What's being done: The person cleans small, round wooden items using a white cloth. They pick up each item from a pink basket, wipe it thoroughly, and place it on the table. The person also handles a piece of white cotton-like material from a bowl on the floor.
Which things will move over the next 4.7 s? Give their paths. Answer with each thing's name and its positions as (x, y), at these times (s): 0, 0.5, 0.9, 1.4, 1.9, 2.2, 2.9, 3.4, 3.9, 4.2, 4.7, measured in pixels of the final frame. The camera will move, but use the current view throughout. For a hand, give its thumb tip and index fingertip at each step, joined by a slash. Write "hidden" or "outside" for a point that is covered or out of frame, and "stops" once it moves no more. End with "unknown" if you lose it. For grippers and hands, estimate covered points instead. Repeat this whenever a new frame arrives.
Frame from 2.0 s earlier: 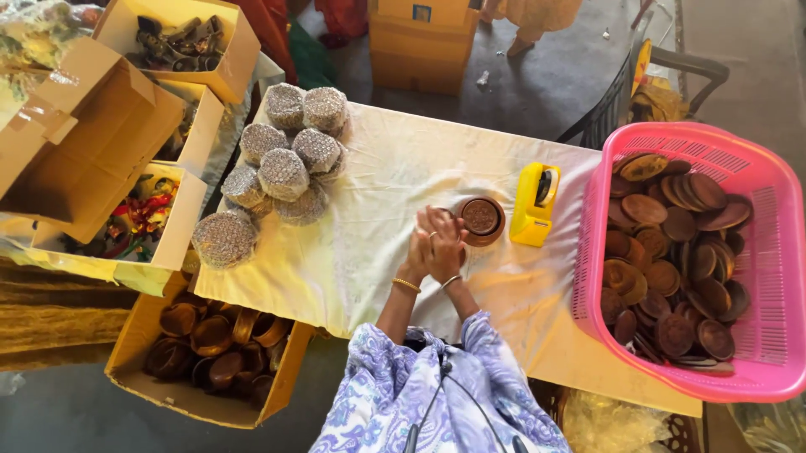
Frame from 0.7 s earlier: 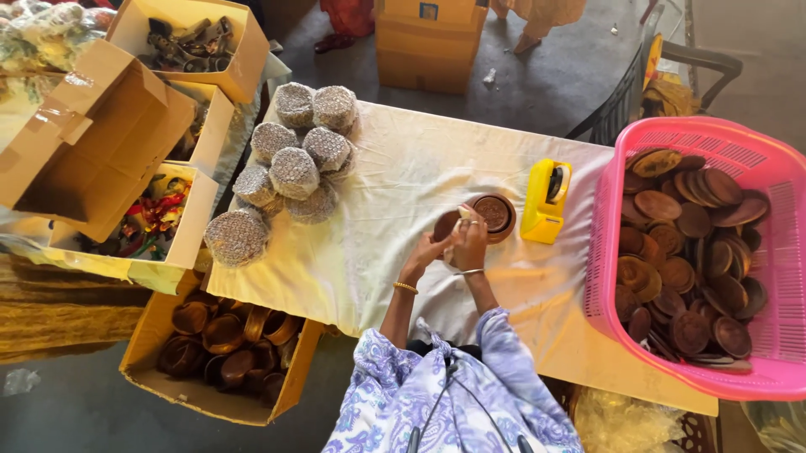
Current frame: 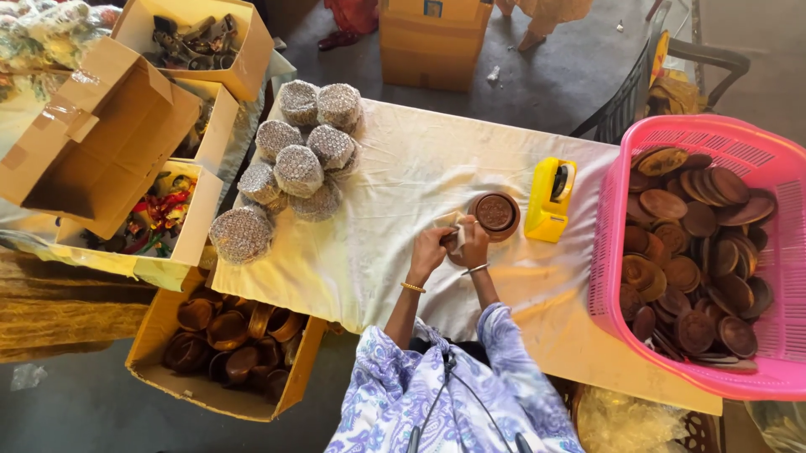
white cloth: (457, 235) (452, 215) (471, 226) (450, 210) (457, 221) (449, 233) (442, 228) (433, 228) (407, 225) (408, 216) (437, 222)
round wooden coaster: (450, 238) (448, 231) (462, 216) (447, 230) (457, 236) (449, 238) (436, 226) (421, 235) (420, 229) (420, 226) (420, 220)
left hand: (444, 245)/(451, 229) (448, 233)/(455, 218) (458, 223)/(462, 208) (451, 230)/(450, 227) (464, 244)/(465, 229) (447, 237)/(449, 233) (439, 235)/(439, 219) (413, 237)/(423, 227) (402, 224)/(407, 220) (407, 221)/(410, 220) (425, 224)/(424, 216)
right hand: (460, 222)/(459, 222) (467, 213)/(456, 212) (473, 220)/(458, 213) (460, 222)/(461, 206) (474, 216)/(459, 214) (459, 220)/(447, 217) (452, 221)/(448, 212) (443, 217)/(423, 212) (419, 218)/(420, 212) (416, 210)/(419, 202) (446, 209)/(429, 206)

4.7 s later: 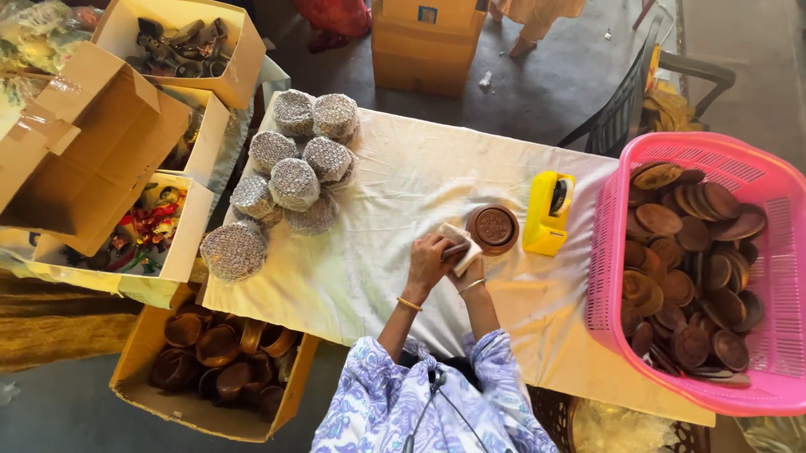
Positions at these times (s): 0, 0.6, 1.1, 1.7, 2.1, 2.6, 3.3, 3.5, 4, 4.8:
white cloth: (462, 247) (467, 251) (462, 234) (462, 245) (454, 231) (473, 245) (447, 247) (457, 254) (453, 245) (449, 252)
round wooden coaster: (452, 250) (469, 243) (470, 244) (472, 245) (458, 246) (457, 237) (448, 240) (446, 241) (440, 243) (448, 275)
left hand: (457, 254)/(457, 246) (475, 250)/(477, 239) (454, 243)/(455, 228) (472, 252)/(470, 241) (456, 258)/(454, 260) (454, 232)/(453, 228) (433, 231)/(451, 230) (452, 245)/(466, 240) (432, 231)/(449, 232) (443, 247)/(470, 261)
right hand: (471, 233)/(453, 230) (476, 228)/(463, 232) (463, 236)/(462, 218) (489, 237)/(465, 232) (458, 244)/(455, 240) (472, 245)/(488, 228) (442, 248)/(450, 229) (454, 244)/(459, 234) (461, 245)/(463, 230) (455, 245)/(458, 241)

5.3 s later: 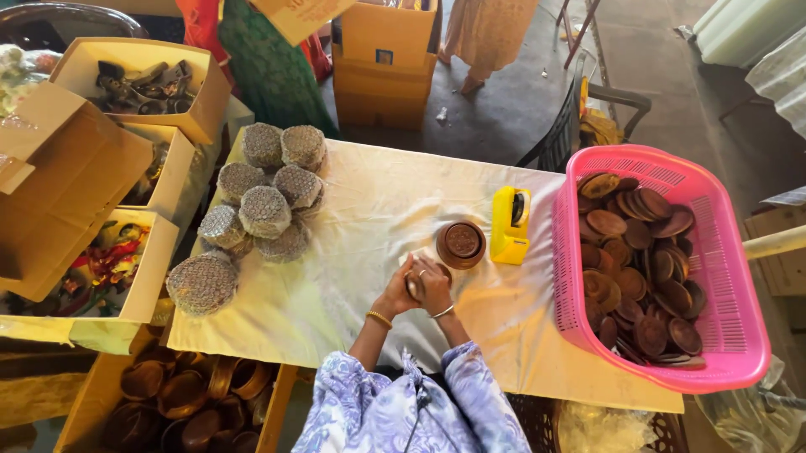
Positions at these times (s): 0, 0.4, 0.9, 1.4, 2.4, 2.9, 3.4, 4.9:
white cloth: (411, 264) (464, 248) (429, 267) (417, 266) (441, 245) (426, 258) (446, 271) (433, 259)
round wooden coaster: (413, 284) (407, 273) (412, 281) (402, 274) (416, 267) (419, 280) (435, 265) (421, 274)
left hand: (408, 254)/(435, 265) (395, 252)/(412, 252) (392, 260)/(420, 262) (380, 257)/(414, 254) (405, 256)/(422, 261) (411, 259)/(417, 279) (424, 260)/(426, 261) (425, 275)/(423, 265)
right hand: (411, 272)/(409, 261) (469, 255)/(471, 245) (418, 263)/(418, 255) (408, 276)/(408, 265) (427, 254)/(427, 239) (424, 268)/(420, 250) (448, 265)/(451, 255) (430, 270)/(430, 251)

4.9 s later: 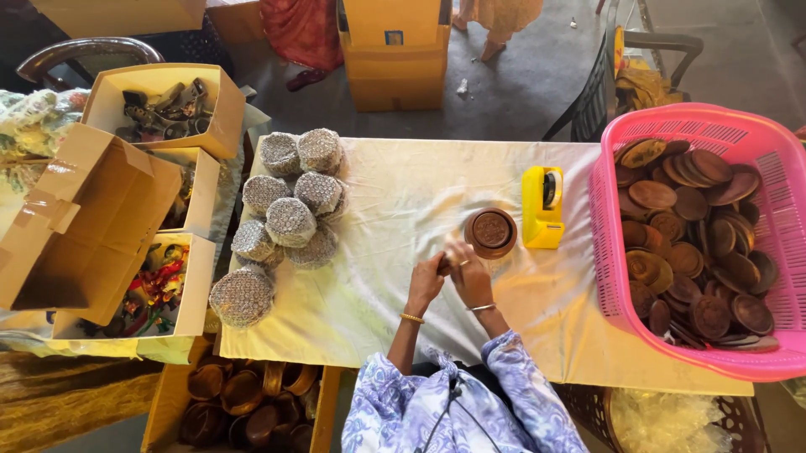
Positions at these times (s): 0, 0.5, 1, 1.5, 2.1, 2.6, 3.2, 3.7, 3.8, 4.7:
white cloth: (453, 250) (462, 264) (454, 254) (462, 258) (444, 258) (441, 269) (438, 269) (445, 248) (450, 248) (484, 244)
round wooden coaster: (445, 264) (449, 255) (443, 264) (446, 258) (434, 262) (432, 279) (431, 280) (440, 268) (442, 266) (461, 241)
left hand: (448, 265)/(446, 254) (455, 260)/(450, 254) (446, 270)/(448, 261) (452, 266)/(448, 258) (430, 259)/(445, 261) (421, 268)/(449, 265) (416, 261)/(446, 255) (433, 253)/(455, 246) (437, 255)/(453, 249) (458, 229)/(464, 221)
right hand: (451, 262)/(449, 243) (469, 247)/(464, 244) (450, 253)/(447, 241) (462, 246)/(458, 235) (438, 271)/(433, 260) (437, 283)/(428, 273) (435, 274)/(439, 270) (437, 252)/(443, 244) (440, 249)/(446, 249) (518, 212)/(503, 225)

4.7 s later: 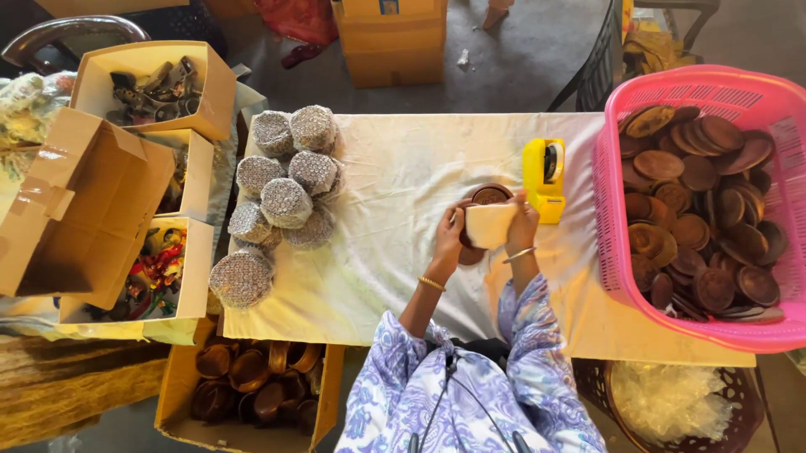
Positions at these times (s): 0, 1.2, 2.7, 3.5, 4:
white cloth: (489, 225) (455, 228) hidden (472, 246) (455, 239)
round wooden coaster: (465, 221) (446, 239) (448, 245) (458, 239) (456, 230)
left hand: (462, 209)/(468, 202) (427, 218)/(461, 222) (433, 218)/(461, 221) (439, 216)/(466, 212) (434, 217)/(464, 214)
right hand: (524, 192)/(508, 205) (459, 214)/(460, 209) (455, 241)/(450, 228) (474, 240)/(467, 236) (460, 256)/(455, 236)

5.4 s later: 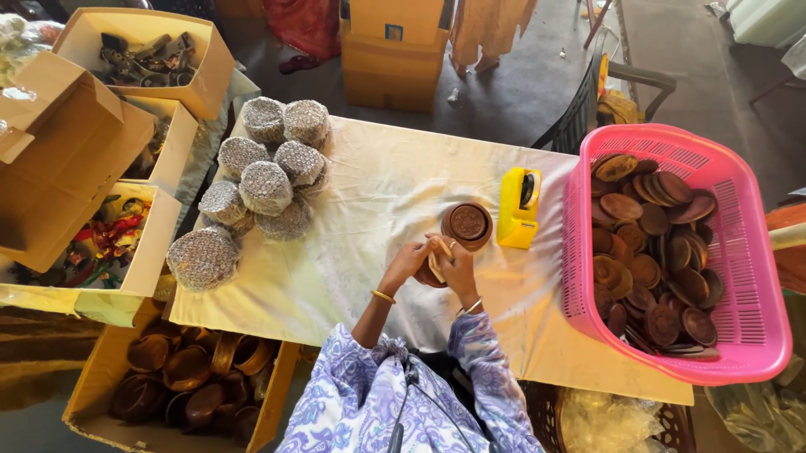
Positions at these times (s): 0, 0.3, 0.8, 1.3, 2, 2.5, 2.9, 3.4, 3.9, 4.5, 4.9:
white cloth: (438, 257) (449, 249) (434, 240) (436, 246) (441, 240) (433, 245) (436, 250) (440, 240) (436, 241) (432, 248) hidden
round wooden coaster: (431, 257) (432, 261) (426, 263) (427, 258) (436, 264) (415, 248) (428, 267) (427, 245) (426, 251) (429, 273) (416, 231)
left hand: (434, 241)/(431, 260) (432, 237)/(437, 250) (432, 250)/(430, 255) (431, 254)/(427, 250) (431, 237)/(431, 244) (398, 228)/(408, 234) (427, 250)/(432, 260) (413, 233)/(423, 248) (429, 244)/(440, 264) (425, 245)/(443, 268) (417, 230)/(417, 214)
right hand: (438, 240)/(433, 232) (448, 238)/(442, 229) (444, 250)/(447, 234) (440, 249)/(434, 233) (454, 238)/(447, 226) (426, 251)/(435, 228) (440, 252)/(428, 245) (448, 235)/(440, 229) (432, 239)/(423, 230) (438, 258)/(426, 242) (417, 254)/(419, 227)

